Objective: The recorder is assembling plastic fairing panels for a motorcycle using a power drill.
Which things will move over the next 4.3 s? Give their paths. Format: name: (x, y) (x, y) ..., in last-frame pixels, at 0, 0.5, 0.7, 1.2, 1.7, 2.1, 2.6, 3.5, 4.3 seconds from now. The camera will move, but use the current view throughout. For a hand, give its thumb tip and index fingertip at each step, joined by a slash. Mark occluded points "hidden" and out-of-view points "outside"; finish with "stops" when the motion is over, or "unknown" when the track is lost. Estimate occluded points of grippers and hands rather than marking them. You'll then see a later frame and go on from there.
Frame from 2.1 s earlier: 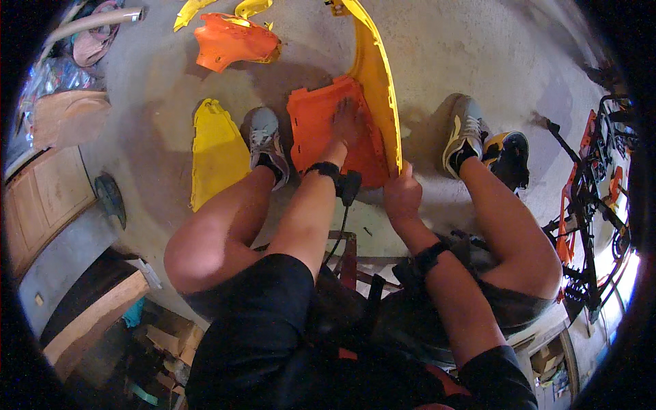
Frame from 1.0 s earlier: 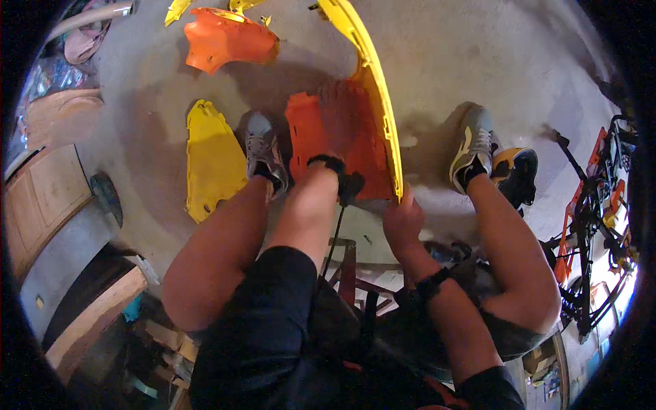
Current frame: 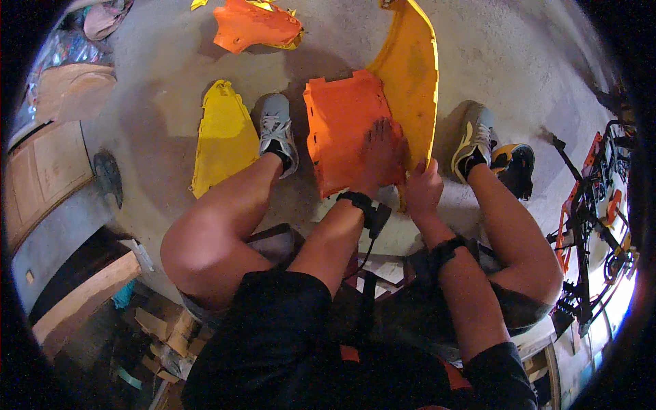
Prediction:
large curved yellow fairing panel: (412, 80) (394, 80) (398, 84) (404, 82) (404, 82) (412, 84) (395, 84) (406, 86) (402, 85)
square orange fairing panel: (351, 131) (344, 130) (349, 128) (349, 128) (350, 128) (355, 128) (337, 128) (351, 126) (355, 128)
left hand: (403, 142)/(390, 123) (392, 142)/(380, 119) (395, 139)/(383, 118) (397, 139)/(382, 117) (398, 143)/(383, 122) (402, 142)/(388, 122) (370, 101)/(355, 87) (382, 102)/(370, 86) (384, 107)/(377, 89)
right hand: (420, 159)/(424, 162) (404, 164)/(407, 162) (406, 165)/(408, 162) (412, 157)/(419, 159) (406, 163)/(414, 162) (421, 155)/(425, 160) (408, 156)/(411, 158) (403, 47)/(416, 50) (415, 56)/(423, 63)

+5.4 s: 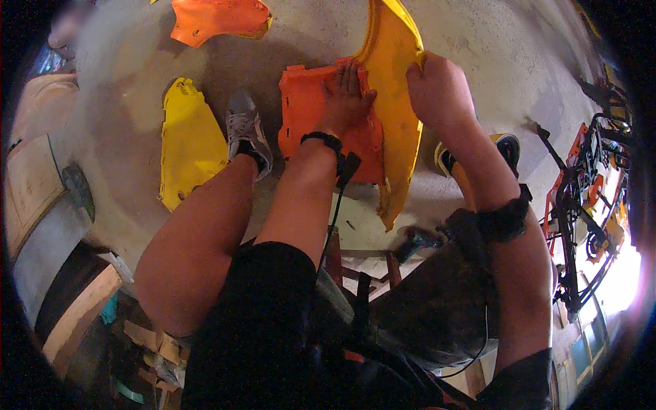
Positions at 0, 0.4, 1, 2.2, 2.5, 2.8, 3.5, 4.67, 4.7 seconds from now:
large curved yellow fairing panel: (395, 87) (403, 90) (532, 200) (535, 152) (502, 143) (494, 149) (490, 143) (517, 97) (509, 91)
square orange fairing panel: (332, 121) (336, 120) (273, 78) (361, 44) (295, 32) (307, 59) (308, 60) hidden hidden
left hand: (375, 93)/(354, 64) (385, 94)/(362, 61) (357, 42)/outside (346, 154)/(329, 113) (317, 146)/(290, 131) (341, 170)/(332, 143) (335, 170)/(333, 147) (399, 132)/(430, 116) (399, 127)/(438, 112)
right hand: (414, 68)/(417, 76) (425, 97)/(426, 94) (558, 243)/(542, 228) (580, 164)/(567, 142) (577, 150)/(564, 132) (577, 152)/(564, 133) (569, 144)/(555, 130) (528, 161)/(525, 142) (515, 158)/(512, 134)

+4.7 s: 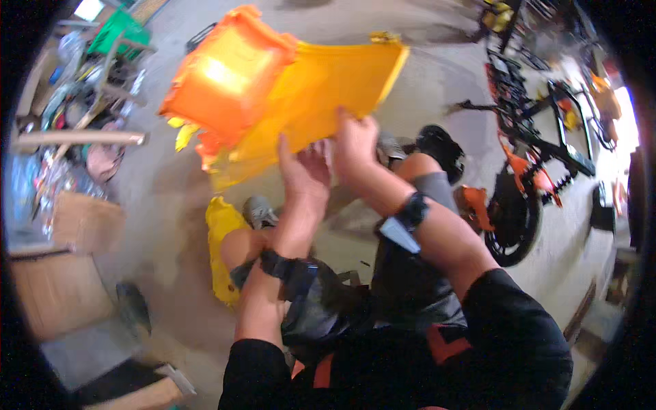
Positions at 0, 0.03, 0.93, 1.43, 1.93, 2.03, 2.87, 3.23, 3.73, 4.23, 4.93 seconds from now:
large curved yellow fairing panel: (313, 97) (306, 99) (295, 125) (286, 101) (292, 101) (289, 99) (278, 129) (285, 142) (279, 156) (286, 195) (281, 186)
square orange fairing panel: (228, 77) (222, 76) (272, 59) (276, 47) (296, 45) (295, 44) (272, 60) (270, 53) (263, 57) (269, 89) (266, 81)
black and yellow helmet: (441, 152) (441, 152) (439, 155) (434, 168) (437, 169) (432, 154) stops
left hand: (284, 135)/(302, 129) (282, 132)/(300, 125) (238, 145)/(253, 136) (232, 125)/(253, 119) (247, 115)/(272, 114) (246, 115)/(269, 115) (226, 144)/(241, 138) (229, 167)/(232, 158) (233, 179)/(233, 165) (219, 195)/(224, 180) (214, 200)/(222, 179)
right hand: (341, 108)/(338, 105) (330, 112)/(328, 108) (437, 187)/(448, 182) (430, 200)/(428, 203) (426, 208)/(429, 209) (440, 199)/(445, 196) (418, 190)/(415, 186) (442, 113)/(440, 112) (359, 88)/(358, 88) (337, 105)/(337, 100) (355, 73)/(351, 77)

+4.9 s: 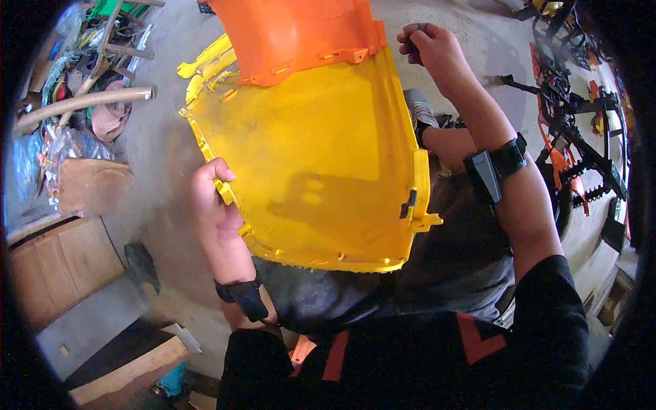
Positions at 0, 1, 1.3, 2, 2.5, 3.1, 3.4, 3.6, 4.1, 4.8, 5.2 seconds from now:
large curved yellow fairing panel: (313, 159) (309, 168) (310, 168) (310, 162) (287, 159) (224, 44) (190, 76) (182, 103) (172, 59) (244, 32) (232, 49)
square orange fairing panel: (297, 29) (310, 29) (310, 26) (326, 16) (339, 19) outside outside outside outside (361, 7) (360, 1)
left hand: (229, 176)/(239, 149) (226, 177)/(252, 154) (227, 176)/(251, 153) (228, 174)/(238, 150) (204, 132)/(231, 116) (277, 92)/(301, 64) (338, 61)/(330, 56) (332, 54)/(320, 43) (310, 58)/(291, 41) (332, 69)/(309, 48) (331, 64)/(306, 47)
right hand: (408, 30)/(402, 34) (373, 57)/(383, 60) (377, 54)/(383, 58) (380, 56)/(385, 68) (376, 61)/(379, 76) (357, 47)/(353, 62) (347, 51)/(337, 71) (341, 45)/(335, 65) (355, 42)/(350, 57) (357, 61)/(352, 70) (354, 60)/(348, 68)

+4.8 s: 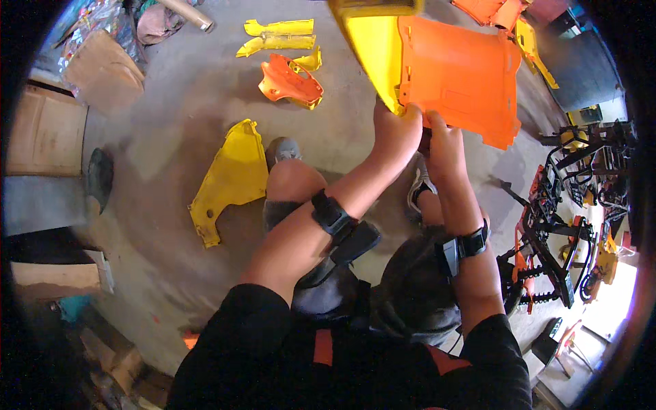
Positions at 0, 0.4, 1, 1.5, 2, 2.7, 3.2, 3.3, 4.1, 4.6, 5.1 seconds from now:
large curved yellow fairing panel: (374, 36) (358, 40) (374, 28) (357, 32) (357, 28) (488, 65) (495, 110) (495, 110) (491, 72) (487, 78) (485, 115)
square orange fairing panel: (459, 79) (461, 75) (461, 87) (449, 87) (451, 89) (402, 159) (398, 176) (399, 178) (417, 191) (407, 174) (390, 190)
left hand: (414, 105)/(409, 81) (417, 102)/(407, 79) (411, 98)/(405, 82) (400, 98)/(389, 77) (403, 95)/(395, 84) (381, 106)/(380, 93) (395, 121)/(398, 110) (396, 123)/(399, 113) (405, 133)/(416, 118) (396, 120)/(402, 105) (392, 141)/(397, 122)
right hand: (432, 111)/(422, 114) (429, 108)/(417, 110) (424, 108)/(424, 116) (408, 110)/(408, 119) (412, 111)/(401, 110) (401, 121)/(405, 94) (403, 123)/(409, 109) (403, 123)/(410, 111) (404, 123)/(414, 106) (408, 106)/(409, 100) (423, 95)/(425, 120)

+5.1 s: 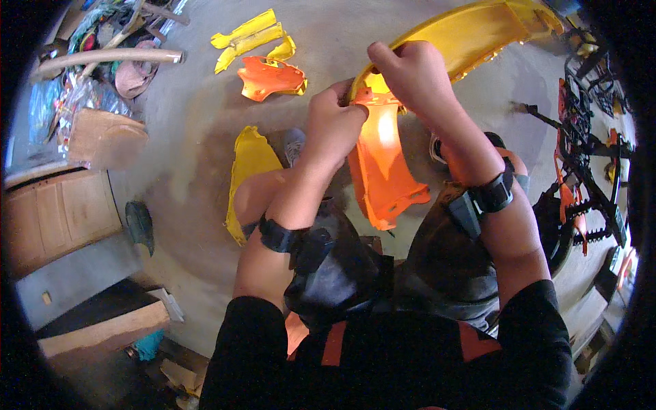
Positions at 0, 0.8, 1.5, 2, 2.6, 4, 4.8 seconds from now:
large curved yellow fairing panel: (461, 39) (465, 53) (476, 66) (493, 68) (485, 80) (495, 87) (486, 56)
square orange fairing panel: (382, 164) (374, 167) (368, 161) (376, 160) (368, 158) (367, 152) (390, 159)
left hand: (364, 111)/(366, 85) (358, 124)/(360, 91) (346, 115)/(344, 84) (351, 126)/(350, 88) (347, 117)/(337, 81) (346, 104)/(344, 62) (359, 100)/(363, 68)

